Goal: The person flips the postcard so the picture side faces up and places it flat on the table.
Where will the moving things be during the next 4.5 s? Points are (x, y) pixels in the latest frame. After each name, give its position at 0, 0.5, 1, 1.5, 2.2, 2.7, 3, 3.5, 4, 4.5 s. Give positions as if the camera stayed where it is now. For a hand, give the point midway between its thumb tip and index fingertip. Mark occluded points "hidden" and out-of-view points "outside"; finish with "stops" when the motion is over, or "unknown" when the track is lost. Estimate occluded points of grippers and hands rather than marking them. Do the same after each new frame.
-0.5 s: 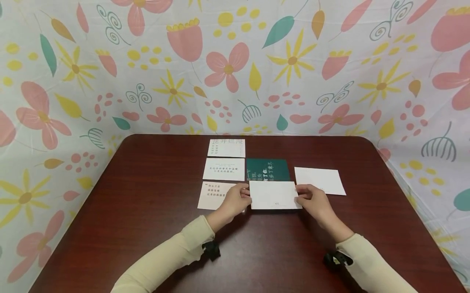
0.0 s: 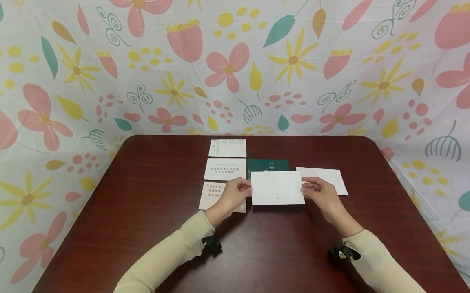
teal postcard with bold white text columns and a white back: (278, 188) (276, 185) (276, 195) (275, 197) (274, 198) (273, 199) (277, 203) stops
left hand: (260, 188) (260, 186) (261, 190) (262, 196) (262, 198) (263, 196) (281, 188) (304, 176) (307, 178) (307, 179)
right hand: (310, 184) (310, 181) (307, 186) (301, 194) (299, 196) (297, 195) (306, 186) (336, 177) (345, 180) (348, 180)

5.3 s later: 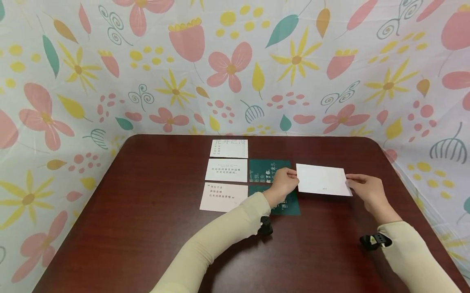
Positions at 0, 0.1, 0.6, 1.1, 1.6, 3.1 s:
right hand: (354, 178) (354, 178) (350, 173) (358, 168) (352, 172) (352, 179)

